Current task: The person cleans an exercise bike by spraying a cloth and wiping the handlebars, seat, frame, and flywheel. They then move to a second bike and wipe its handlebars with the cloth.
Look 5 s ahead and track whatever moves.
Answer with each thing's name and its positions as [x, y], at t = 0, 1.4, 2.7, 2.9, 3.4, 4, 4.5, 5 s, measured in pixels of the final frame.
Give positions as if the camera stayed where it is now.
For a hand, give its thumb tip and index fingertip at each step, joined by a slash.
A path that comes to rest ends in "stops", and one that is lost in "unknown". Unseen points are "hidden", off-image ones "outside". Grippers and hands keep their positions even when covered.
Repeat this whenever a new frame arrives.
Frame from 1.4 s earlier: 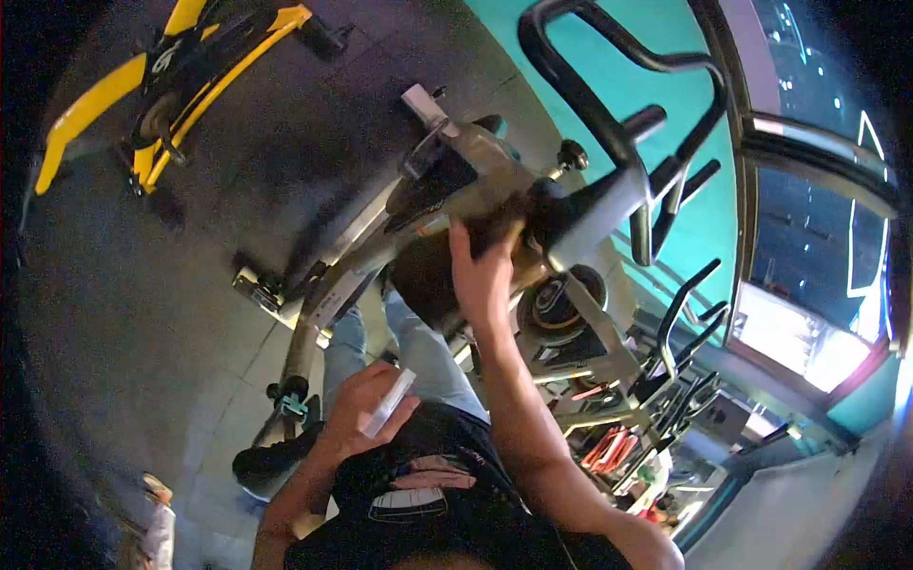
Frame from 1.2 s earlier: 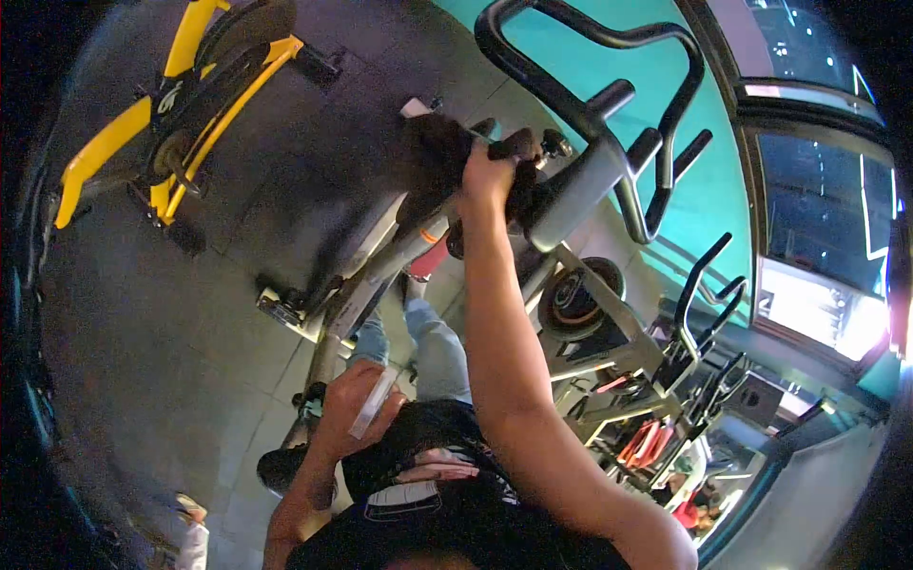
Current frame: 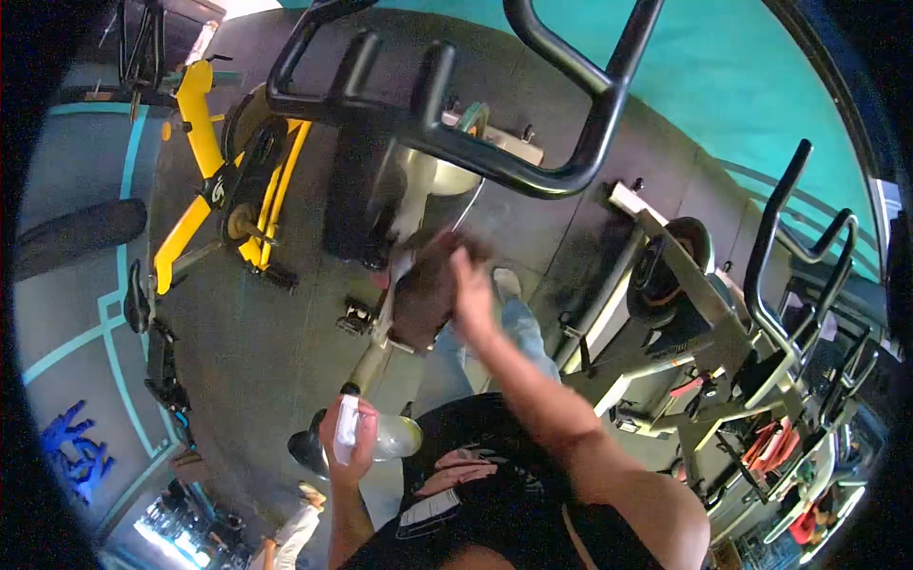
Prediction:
clear spray bottle with white nozzle: [374, 433] [436, 443] [274, 556] [299, 553] outside outside [343, 522] [353, 514]
brown cloth: [431, 289] [450, 211] [327, 551] [339, 535] [304, 529] [265, 569] [310, 486] [316, 463]
left hand: [370, 416]/[366, 413] [428, 425]/[423, 424] [272, 563]/[254, 547] [306, 562]/[290, 546] outside/[309, 562] outside [320, 515]/[320, 501] [316, 495]/[326, 482]
right hand: [458, 251]/[445, 260] [411, 228]/[428, 196] [365, 554]/[362, 521] [300, 512]/[324, 471] [276, 531]/[270, 506] [273, 561]/[253, 557] [320, 479]/[303, 471] [359, 482]/[332, 478]

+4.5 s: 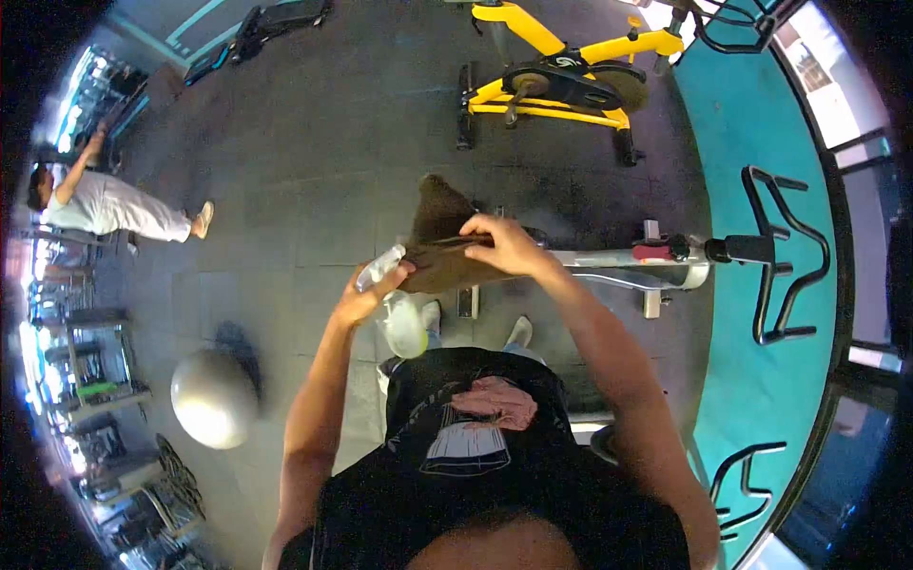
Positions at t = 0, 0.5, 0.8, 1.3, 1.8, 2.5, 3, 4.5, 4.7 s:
clear spray bottle with white nozzle: [398, 308] [385, 313] [326, 296] [364, 328] [400, 289] [305, 306] [302, 307] [302, 326] [300, 324]
brown cloth: [447, 245] [445, 241] [440, 231] [465, 237] [622, 282] [468, 245] [471, 235] [459, 228] [462, 226]
left hand: [404, 272]/[408, 264] [394, 253]/[409, 260] [325, 242]/[340, 247] [373, 304]/[375, 301] [426, 273]/[426, 265] [323, 293]/[320, 291] [316, 289]/[310, 289] [310, 309]/[308, 310] [310, 313]/[309, 315]
right hand: [468, 257]/[463, 231] [455, 304]/[438, 269] [452, 228]/[448, 208] [422, 257]/[430, 223] [669, 286]/[650, 265] [443, 213]/[467, 197] [456, 214]/[476, 203] [426, 201]/[448, 186] [432, 205]/[452, 187]

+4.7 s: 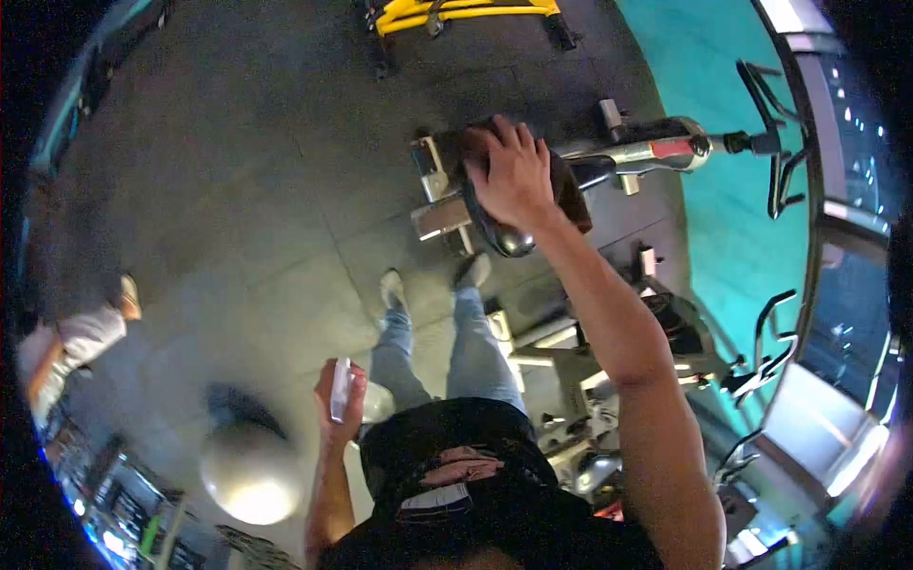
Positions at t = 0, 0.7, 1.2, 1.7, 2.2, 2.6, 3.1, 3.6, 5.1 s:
clear spray bottle with white nozzle: [358, 398] [363, 366] [381, 365] [417, 355] [441, 354] [442, 331] [477, 283] [507, 261] [407, 314]
brown cloth: [525, 180] [502, 245] [550, 146] [622, 159] [510, 284] [537, 173] [544, 186] [550, 239] [444, 252]
left hand: [363, 378]/[358, 378] [380, 360]/[368, 344] [403, 364]/[392, 351] [426, 344]/[420, 347] [441, 343]/[423, 339] [444, 323]/[428, 323] [483, 284]/[474, 277] [516, 251]/[503, 248] [407, 306]/[404, 300]
right hand: [471, 161]/[485, 128] [497, 285]/[482, 254] [539, 137]/[550, 135] [642, 170]/[620, 145] [518, 299]/[513, 280] [551, 174]/[530, 180] [564, 179]/[547, 180] [568, 244]/[550, 242] [456, 261]/[432, 257]

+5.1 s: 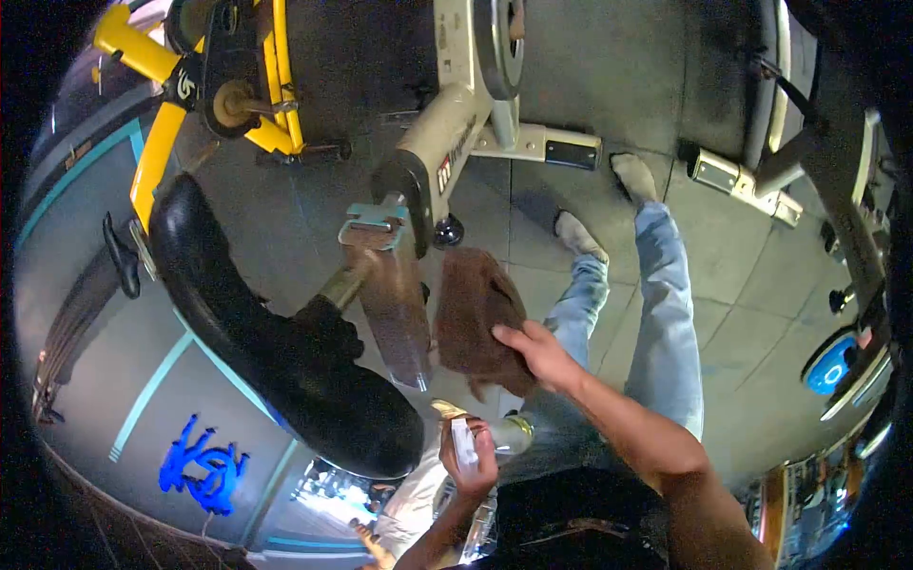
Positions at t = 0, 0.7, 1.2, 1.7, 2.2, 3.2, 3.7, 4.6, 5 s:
clear spray bottle with white nozzle: [491, 439] [493, 443] [496, 424] [530, 415] [549, 423] [663, 314] hidden outside outside
brown cloth: [479, 322] [442, 186] [433, 152] [424, 124] outside [710, 28] outside hidden outside
left hand: [484, 432]/[480, 426] [480, 437]/[478, 432] [489, 421]/[483, 415] [525, 412]/[514, 401] [552, 418]/[544, 412] [689, 278]/[662, 269] unknown
right hand: [496, 323]/[479, 335] [436, 265]/[431, 220] [400, 211]/[450, 139] [420, 175]/[425, 135] outside [760, 26]/[732, 43] unknown

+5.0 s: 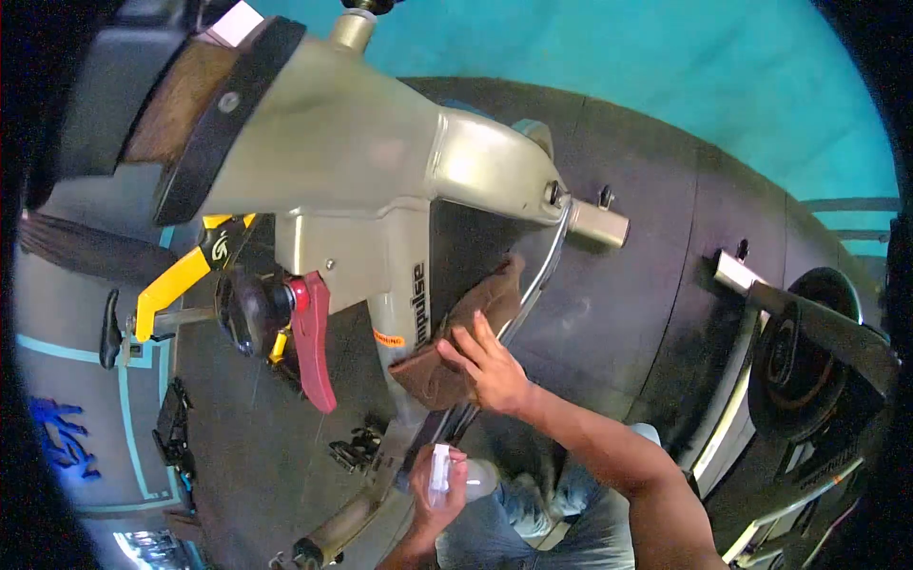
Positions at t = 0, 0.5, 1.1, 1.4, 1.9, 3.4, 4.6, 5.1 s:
clear spray bottle with white nozzle: [461, 476] [464, 468] [455, 502] [446, 513] [440, 476] [502, 488] [516, 484] [495, 497]
brown cloth: [459, 338] [503, 288] [461, 205] [445, 342] [478, 166] [565, 217] [445, 366] [412, 347]
left hand: [461, 466]/[456, 464] [454, 461]/[455, 456] [436, 491]/[439, 485] [426, 501]/[428, 495] [443, 462]/[437, 455] [497, 484]/[494, 477] [510, 479]/[508, 474] [493, 488]/[491, 484]
right hand: [462, 388]/[438, 344] [508, 273]/[547, 166] [407, 220]/[469, 134] [433, 365]/[445, 334] [458, 137]/[498, 85] [537, 239]/[566, 170] [464, 366]/[461, 352] [416, 372]/[410, 357]

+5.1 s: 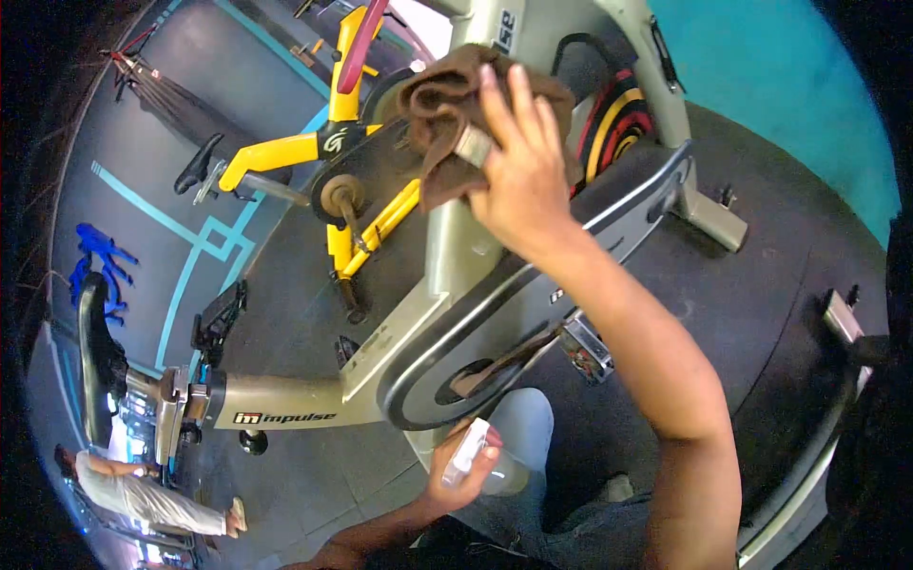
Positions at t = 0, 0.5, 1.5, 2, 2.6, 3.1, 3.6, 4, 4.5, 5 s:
clear spray bottle with white nozzle: [489, 466] [475, 485] [463, 455] [453, 474] [418, 490] [405, 496] [412, 486] [424, 487] [460, 488] [506, 450]
brown cloth: [471, 121] [465, 247] outside [492, 175] [403, 207] [326, 241] [370, 352] [409, 337] [631, 206] [647, 177]
left hand: [494, 448]/[494, 445] [476, 465]/[479, 460] [448, 439]/[446, 423] [444, 453]/[450, 451] [428, 479]/[430, 474] [420, 487]/[421, 483] [428, 481]/[428, 477] [438, 481]/[440, 475] [463, 478]/[466, 475] [504, 439]/[506, 439]
right hand: [464, 171]/[463, 131] [423, 321]/[421, 239] outside [540, 149]/[545, 142] [399, 203]/[428, 196] [213, 17]/[226, 39] [362, 374]/[359, 320] [424, 392]/[378, 351] [609, 227]/[611, 229] [622, 163]/[627, 167]

